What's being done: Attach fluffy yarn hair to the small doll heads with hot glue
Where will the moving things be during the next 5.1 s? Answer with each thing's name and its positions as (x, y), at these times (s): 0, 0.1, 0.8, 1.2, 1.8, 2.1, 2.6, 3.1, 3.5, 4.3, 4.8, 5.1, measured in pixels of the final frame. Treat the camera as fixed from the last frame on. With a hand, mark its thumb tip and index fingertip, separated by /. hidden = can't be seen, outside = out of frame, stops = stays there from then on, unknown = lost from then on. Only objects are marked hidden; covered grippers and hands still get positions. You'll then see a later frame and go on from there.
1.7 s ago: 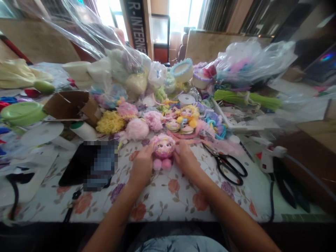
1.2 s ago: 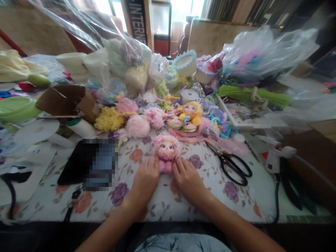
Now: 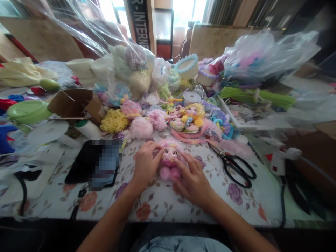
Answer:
pink-haired doll head with pink pompoms: (170, 158) (170, 158) (169, 157) (169, 157) (170, 157) (171, 138) (181, 142) (180, 146) stops
left hand: (162, 149)/(163, 150) (162, 149)/(162, 149) (148, 185)/(155, 182) (151, 141)/(149, 139) (168, 154)/(160, 138) (170, 143)/(154, 121) (178, 150)/(169, 125) (179, 160)/(174, 135) (162, 139)/(164, 142) (174, 144)/(171, 133) (176, 149)/(170, 131) (177, 149)/(169, 130)
right hand: (177, 177)/(174, 159) (176, 179)/(172, 160) (183, 196)/(176, 181) (195, 157)/(196, 160) (178, 163)/(180, 164) (190, 152)/(189, 138) (182, 153)/(182, 141) (181, 159)/(185, 146) (180, 160)/(185, 145) (179, 155)/(179, 144) (182, 151)/(178, 138) (181, 151)/(179, 139)

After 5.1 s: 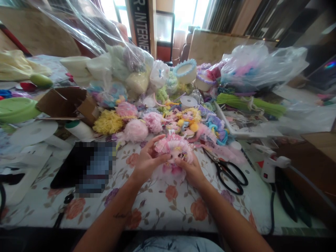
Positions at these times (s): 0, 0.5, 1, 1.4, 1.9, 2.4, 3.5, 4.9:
left hand: (171, 155)/(164, 135) (170, 161)/(165, 138) (157, 150)/(161, 152) (159, 152)/(160, 157) (164, 158)/(162, 144) (164, 152)/(160, 150) (153, 142)/(158, 138) (158, 148)/(156, 149)
right hand: (175, 157)/(174, 145) (173, 164)/(178, 147) (174, 169)/(181, 153) (172, 165)/(180, 152) (173, 164)/(175, 146) (172, 162)/(176, 146) (175, 163)/(174, 148) (173, 165)/(171, 151)

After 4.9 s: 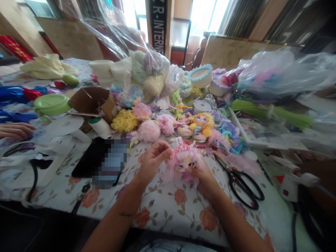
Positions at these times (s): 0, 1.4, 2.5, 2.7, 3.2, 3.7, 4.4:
pink-haired doll head with pink pompoms: (184, 162) (184, 154) (171, 150) (170, 150) (170, 149) (169, 149) (166, 151)
yellow-haired doll head with yellow pompoms: (203, 122) (203, 122) (203, 122) (203, 122) (202, 122) (212, 106) (226, 110)
left hand: (172, 150)/(170, 150) (184, 162)/(180, 148) (172, 147)/(175, 145) (171, 150)/(174, 148) (170, 150)/(173, 145) (169, 151)/(172, 145) (163, 150)/(166, 150)
right hand: (186, 168)/(183, 154) (190, 161)/(193, 147) (219, 119)/(217, 123) (214, 108)/(215, 116) (207, 108)/(209, 112) (223, 85)/(224, 92) (234, 88)/(241, 92)

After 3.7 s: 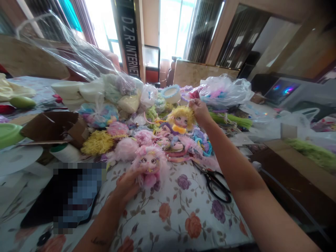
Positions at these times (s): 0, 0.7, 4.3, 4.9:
pink-haired doll head with pink pompoms: (150, 165) (148, 167) (143, 158) (143, 158)
yellow-haired doll head with yellow pompoms: (181, 120) (192, 122) (175, 171) (175, 171)
left hand: (148, 166)/(151, 160) (143, 166)/(146, 166) unknown
right hand: (187, 103)/(189, 108) (195, 105)/(200, 108) (222, 130)/(219, 130) (221, 132)/(218, 131)

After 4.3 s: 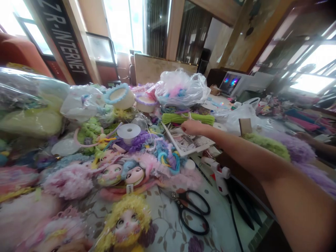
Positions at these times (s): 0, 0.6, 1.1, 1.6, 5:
right hand: (188, 135)/(185, 134) (187, 138)/(184, 136) (189, 135)/(193, 138) (192, 137)/(194, 138) (165, 125)/(166, 124)

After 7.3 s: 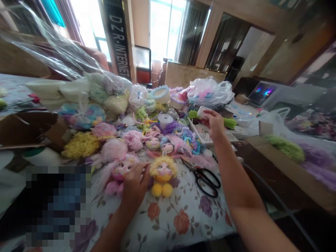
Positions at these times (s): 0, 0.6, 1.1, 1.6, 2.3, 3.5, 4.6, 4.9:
yellow-haired doll head with yellow pompoms: (163, 174) (163, 174) (165, 173) (160, 173) (153, 175) stops
small clear plastic box: (204, 113) (187, 177) (188, 169) (186, 172) (178, 177) (178, 182) (175, 183) (177, 185)
left hand: (148, 168)/(151, 166) (158, 179)/(160, 173) (168, 178)/(161, 158) (163, 176)/(156, 159) (171, 169)/(183, 168) (172, 173)/(180, 174) (172, 176)/(180, 176) (173, 176)/(181, 176)
right hand: (202, 116)/(200, 114) (189, 182)/(188, 176) (190, 171)/(192, 169) (188, 172)/(190, 170) (185, 184)/(183, 179) (177, 186)/(175, 173) (173, 192)/(169, 179) (175, 188)/(173, 177)

